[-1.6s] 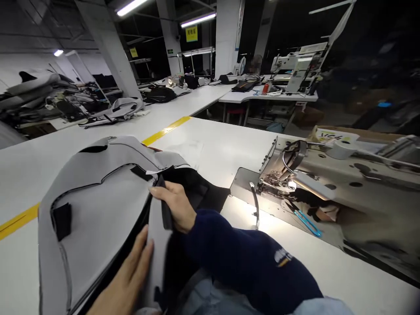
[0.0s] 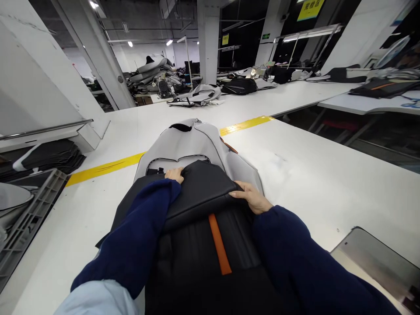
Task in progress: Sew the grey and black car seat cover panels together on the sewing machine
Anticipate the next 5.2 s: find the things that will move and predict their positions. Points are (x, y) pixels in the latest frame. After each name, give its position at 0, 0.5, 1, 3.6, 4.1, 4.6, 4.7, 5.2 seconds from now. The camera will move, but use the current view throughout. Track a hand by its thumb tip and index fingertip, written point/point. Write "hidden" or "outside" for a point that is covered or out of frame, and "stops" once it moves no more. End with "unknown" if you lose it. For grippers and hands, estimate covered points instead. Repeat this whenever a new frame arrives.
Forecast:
grey and black seat cover with orange stripe: (197, 206) (198, 209) (209, 212) (278, 228) (283, 206) (262, 227) (258, 227) (255, 220)
left hand: (180, 177)/(183, 170) (183, 178)/(187, 171) (203, 179)/(208, 173) (188, 234)/(190, 207) (185, 197)/(176, 183) (170, 200)/(174, 187) (169, 203)/(173, 194) (157, 193)/(160, 205)
right hand: (231, 194)/(226, 188) (234, 204)/(234, 198) (261, 222)/(263, 218) unknown

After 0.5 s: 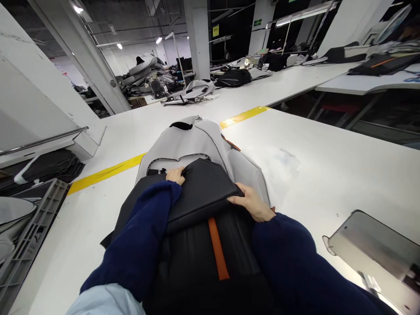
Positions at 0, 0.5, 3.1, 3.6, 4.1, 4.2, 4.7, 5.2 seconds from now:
grey and black seat cover with orange stripe: (197, 206) (208, 208) (272, 218) (276, 196) (255, 219) (251, 219) (250, 212) (250, 207)
left hand: (180, 177)/(184, 169) (200, 176)/(204, 170) (180, 232)/(182, 205) (178, 196)/(168, 183) (160, 200)/(166, 187) (159, 203)/(165, 193) (148, 195)/(154, 206) (170, 192)/(172, 189)
right hand: (229, 198)/(229, 193) (256, 213)/(258, 210) unknown

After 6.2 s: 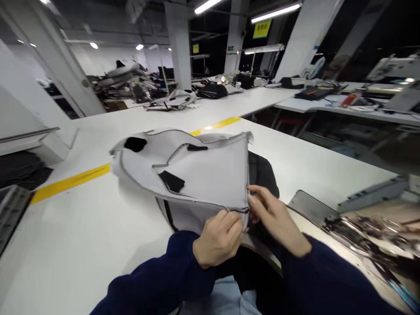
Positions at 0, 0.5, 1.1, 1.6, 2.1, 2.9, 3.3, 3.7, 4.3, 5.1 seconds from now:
grey and black seat cover with orange stripe: (197, 179) (196, 185) (234, 186) (221, 186) (218, 186) (217, 184) (215, 186) (215, 188) (199, 194) (219, 189)
blue thread snips: (402, 293) (402, 293) (402, 293) (402, 293) (402, 293) (332, 279) (332, 273) (332, 272) (324, 265) (318, 261)
left hand: (241, 231)/(244, 225) (256, 289)/(250, 273) (303, 268)/(293, 263) (312, 252)/(310, 250) (319, 252)/(314, 250) (316, 252)/(312, 249) (316, 252)/(312, 250) (316, 252)/(313, 250) (317, 257)/(310, 250) (311, 248)/(306, 247)
right hand: (251, 194)/(247, 188) (258, 233)/(256, 239) (336, 254)/(328, 263) outside outside (351, 297)/(358, 292) (344, 281)/(359, 292) (344, 279)/(358, 291) (347, 272)/(334, 269) (334, 267)/(343, 278)

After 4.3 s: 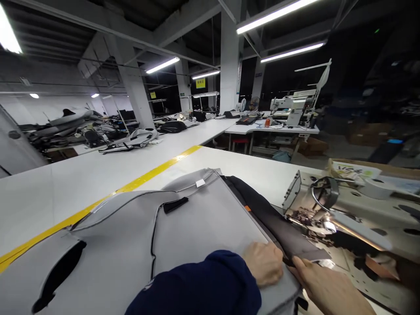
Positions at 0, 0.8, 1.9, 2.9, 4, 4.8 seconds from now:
grey and black seat cover with orange stripe: (167, 241) (185, 228) (185, 226) (190, 231) stops
blue thread snips: (295, 273) (289, 272) (286, 264) (296, 283) (300, 293) (299, 293)
left hand: (283, 268)/(278, 262) (276, 260)/(274, 261) (274, 255)/(273, 257) (274, 246)/(263, 251) (282, 274)/(273, 275) (275, 278)/(270, 274)
right hand: (307, 273)/(299, 275) (295, 273)/(306, 282) (291, 266)/(299, 273) (288, 283)/(288, 284) (291, 283)/(283, 279) (290, 282)/(282, 279)

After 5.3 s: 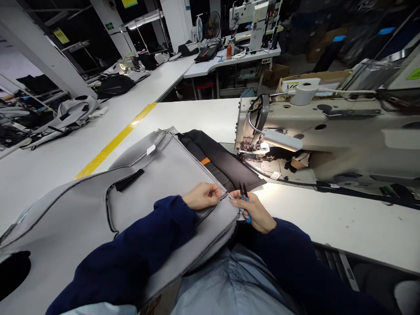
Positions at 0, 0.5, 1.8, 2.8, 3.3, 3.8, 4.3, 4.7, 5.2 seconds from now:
grey and black seat cover with orange stripe: (135, 201) (134, 205) (129, 210) (132, 213) (133, 215) (135, 211) (138, 209) (149, 207) (160, 209)
blue thread snips: (245, 200) (241, 194) (234, 167) (230, 164) (237, 187) (244, 212) (250, 221) (249, 236) (253, 233)
left hand: (218, 202)/(218, 200) (219, 209)/(226, 202) (220, 213)/(226, 203) (222, 216)/(225, 210) (224, 231)/(222, 199) (228, 202)/(224, 201) (218, 214)/(230, 213) (229, 227)/(223, 233) (235, 227)/(229, 245)
right hand: (230, 200)/(229, 199) (229, 199)/(227, 195) (232, 186)/(231, 187) (225, 190)/(231, 191) (237, 207)/(229, 208) (244, 216)/(241, 208) (234, 218)/(231, 220) (243, 236)/(235, 231) (237, 231)/(236, 236)

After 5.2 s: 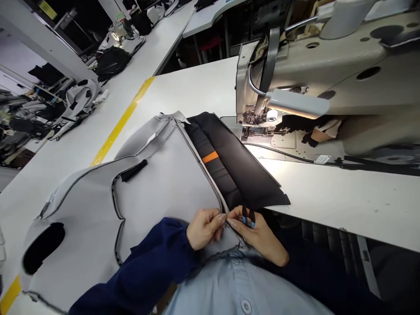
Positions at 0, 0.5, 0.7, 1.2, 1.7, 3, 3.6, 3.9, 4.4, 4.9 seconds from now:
blue thread snips: (248, 220) (241, 219) (242, 215) (242, 219) (240, 217) (234, 213) (239, 220) (237, 217) (236, 218) (256, 218)
left hand: (227, 213)/(222, 229) (228, 215)/(221, 228) (229, 216)/(219, 229) (234, 216)/(220, 230) (229, 211)/(216, 225) (228, 219)/(227, 217) (225, 218)/(226, 219) (228, 218)/(226, 217) (227, 217)/(225, 221) (225, 221)/(222, 227)
right hand: (229, 218)/(230, 221) (233, 219)/(233, 223) (231, 216)/(236, 224) (231, 219)/(239, 225) (232, 211)/(239, 220) (246, 217)/(241, 217) (250, 223)/(239, 211) (249, 221)/(238, 209) (246, 221)/(237, 211) (241, 216)/(239, 205)

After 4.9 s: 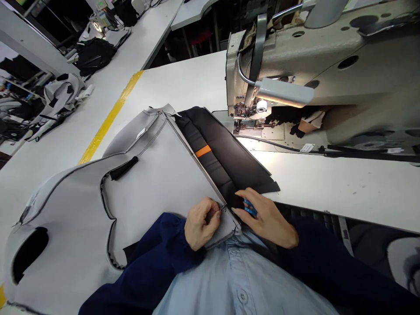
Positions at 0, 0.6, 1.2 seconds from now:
blue thread snips: (249, 207) (239, 203) (225, 206)
left hand: (219, 212)/(216, 218) (225, 205)/(212, 217) (218, 208)/(215, 219)
right hand: (235, 207)/(232, 196) (225, 209)/(224, 207) (225, 206)/(230, 211)

